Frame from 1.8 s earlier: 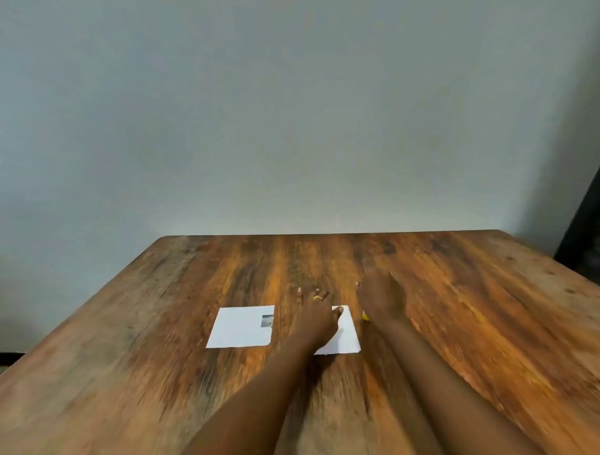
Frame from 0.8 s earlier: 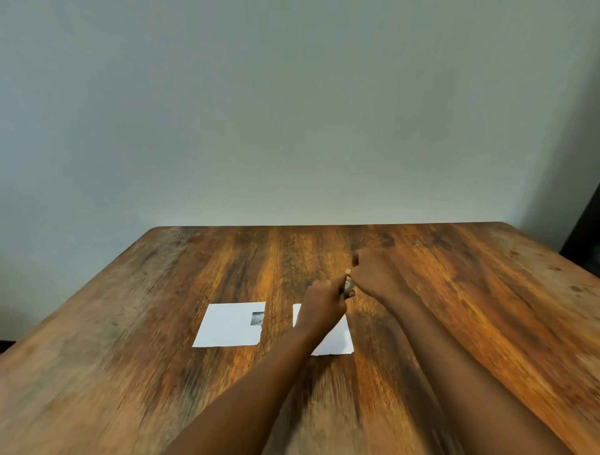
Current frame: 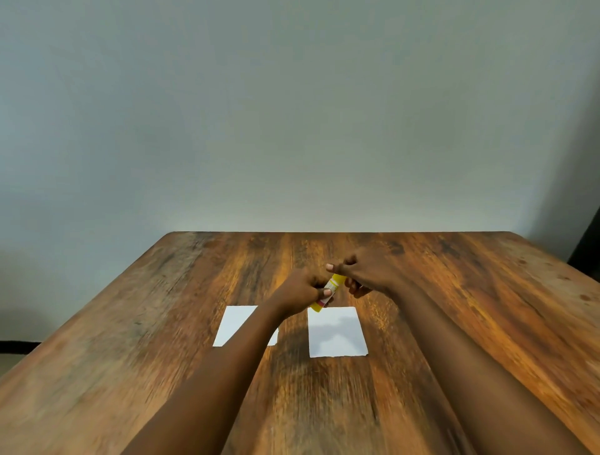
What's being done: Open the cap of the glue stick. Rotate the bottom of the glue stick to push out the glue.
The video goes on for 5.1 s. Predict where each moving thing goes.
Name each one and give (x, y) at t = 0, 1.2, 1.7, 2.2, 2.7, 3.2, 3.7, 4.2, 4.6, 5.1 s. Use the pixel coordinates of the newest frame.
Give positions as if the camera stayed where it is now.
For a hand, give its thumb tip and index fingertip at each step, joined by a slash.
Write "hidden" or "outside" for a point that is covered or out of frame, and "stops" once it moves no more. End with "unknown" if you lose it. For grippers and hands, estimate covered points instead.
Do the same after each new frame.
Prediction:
white and yellow glue stick: (326, 295) (328, 298) (319, 297) (314, 272) (299, 270) (297, 263) (291, 264) (287, 254) (291, 255) (285, 252)
yellow glue stick cap: (338, 279) (392, 300) (408, 327) stops
left hand: (327, 288)/(328, 289) (328, 298)/(336, 298) (321, 299)/(321, 287) (321, 272)/(314, 265) (299, 268)/(301, 260) (295, 262)/(298, 256) (291, 261)/(297, 258) (286, 253)/(291, 253) stops
right hand: (327, 266)/(339, 278) (388, 304)/(390, 294) (404, 330)/(408, 312) (322, 292)/(323, 278) (309, 277)/(300, 280) (307, 267)/(294, 275) (300, 290)/(292, 292) (295, 271)/(292, 272) (282, 278)/(293, 269) (294, 262)/(284, 270)

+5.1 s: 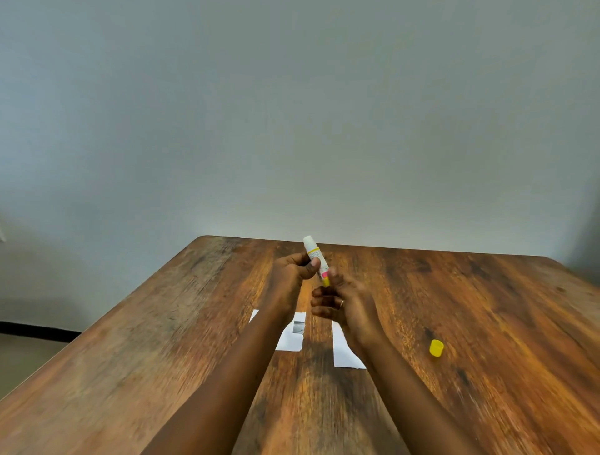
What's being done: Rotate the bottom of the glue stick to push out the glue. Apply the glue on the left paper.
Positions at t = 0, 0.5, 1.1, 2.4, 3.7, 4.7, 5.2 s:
white and yellow glue stick: (318, 260) (310, 270) (317, 298) (275, 309) (306, 306) (328, 302) (321, 302)
white paper with gray patch: (289, 335) (289, 335) (289, 335) (224, 322) (241, 328) (251, 327) (276, 324)
left hand: (316, 261)/(324, 259) (311, 271)/(317, 272) (245, 321)/(253, 308) (264, 337)/(261, 331) (263, 337)/(261, 333) (262, 340)/(259, 337) (292, 324)/(295, 314)
right hand: (326, 270)/(317, 277) (320, 279)/(308, 282) (319, 299)/(319, 301) (270, 304)/(272, 317) (303, 302)/(304, 309) (325, 297)/(323, 303) (318, 298)/(319, 305)

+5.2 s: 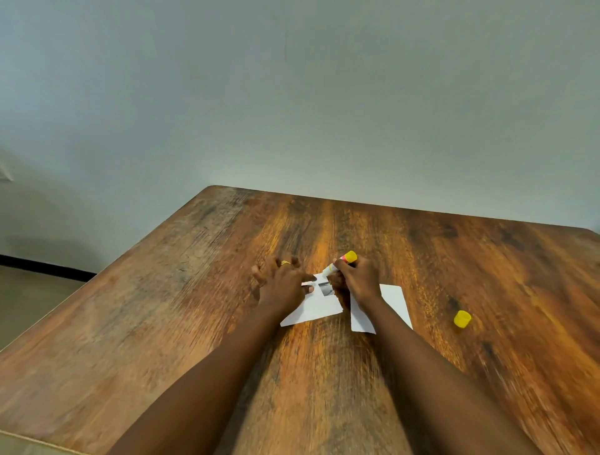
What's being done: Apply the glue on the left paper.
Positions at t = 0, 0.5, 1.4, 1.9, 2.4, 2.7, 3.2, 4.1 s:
white and yellow glue stick: (339, 264) (335, 264) (341, 278) (349, 290) (356, 292) (377, 288) (345, 271) (341, 277)
white paper with gray patch: (312, 301) (312, 302) (315, 302) (315, 302) (315, 301) (314, 306) (320, 311) (320, 311)
left hand: (308, 284)/(311, 274) (310, 288)/(311, 280) (309, 289)/(310, 279) (308, 289)/(309, 279) (307, 288)/(309, 280) (311, 291)/(297, 281) (316, 295)/(315, 283) (313, 298)/(312, 284)
right hand: (337, 259)/(337, 267) (331, 261)/(333, 268) (335, 274)/(340, 283) (342, 283)/(351, 294) (350, 287)/(353, 295) (374, 286)/(371, 291) (340, 267)/(342, 275) (336, 273)/(342, 284)

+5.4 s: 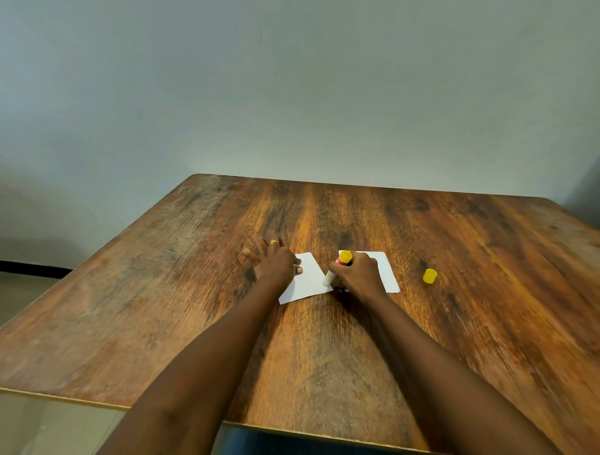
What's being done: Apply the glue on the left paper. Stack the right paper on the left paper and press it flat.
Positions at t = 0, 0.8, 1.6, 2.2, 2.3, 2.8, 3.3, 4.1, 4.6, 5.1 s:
white and yellow glue stick: (337, 268) (341, 251) (329, 246) (333, 257) (333, 260) (339, 272) (356, 265) (459, 290) (467, 295) (468, 294)
plain white paper: (382, 272) (382, 272) (382, 272) (382, 272) (382, 272) (382, 272) (382, 272) (382, 272) (382, 272) (370, 274)
left hand: (297, 266)/(296, 256) (290, 264)/(278, 250) (305, 271)/(301, 260) (302, 273)/(300, 261) (302, 273)/(299, 260) (302, 271)/(299, 261) (300, 270)/(300, 263) (361, 282)/(363, 273) (341, 259)/(341, 256) (349, 262)/(343, 263)
right hand: (330, 262)/(336, 266) (338, 248)/(339, 255) (325, 243)/(329, 251) (326, 254)/(332, 263) (326, 256)/(333, 264) (329, 268)/(337, 273) (351, 265)/(352, 267) (453, 295)/(462, 281) (447, 294)/(485, 280) (382, 270)/(386, 265)

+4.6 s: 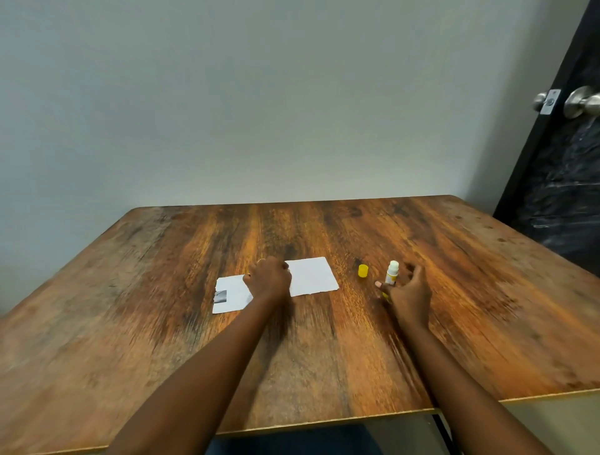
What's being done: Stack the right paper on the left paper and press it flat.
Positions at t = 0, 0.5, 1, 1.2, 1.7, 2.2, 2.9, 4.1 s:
plain white paper: (310, 276) (305, 273) (307, 271) (308, 272) (300, 234) (281, 244) (239, 260) (237, 281)
left hand: (282, 266)/(283, 264) (290, 268)/(287, 271) (295, 270)/(289, 270) (293, 271)/(290, 272) (268, 258)/(283, 259) (270, 257)/(267, 262) (222, 256)/(213, 265) (217, 285)/(213, 284)
right hand: (375, 282)/(402, 265) (321, 271)/(325, 266) (320, 277)/(328, 268) (325, 271)/(332, 268) (317, 244)/(317, 238) (296, 245)/(287, 243) (271, 270)/(273, 270) (272, 283)/(274, 279)

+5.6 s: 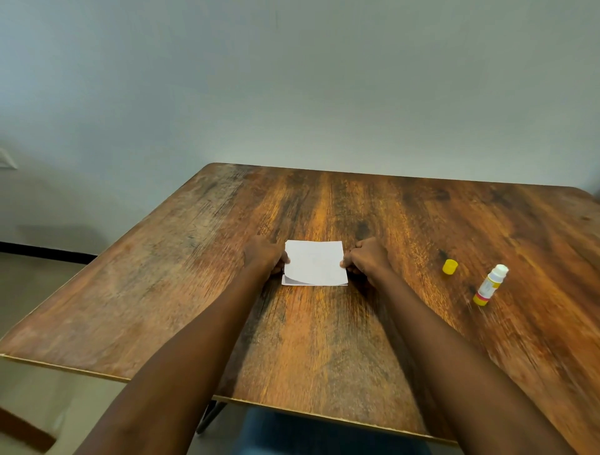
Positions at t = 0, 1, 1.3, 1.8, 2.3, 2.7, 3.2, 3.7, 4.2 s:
left hand: (286, 262)/(283, 260) (287, 262)/(282, 262) (289, 261)/(283, 262) (290, 264)/(282, 263) (288, 264)/(279, 259) (308, 251)/(296, 245) (309, 267)/(284, 256) (306, 263)/(291, 247) (309, 268)/(292, 248)
right hand: (344, 267)/(350, 264) (344, 268)/(347, 264) (342, 267)/(347, 265) (340, 268)/(342, 268) (342, 265)/(345, 261) (336, 249)/(334, 252) (324, 258)/(330, 244) (322, 262)/(325, 248) (309, 257)/(309, 250)

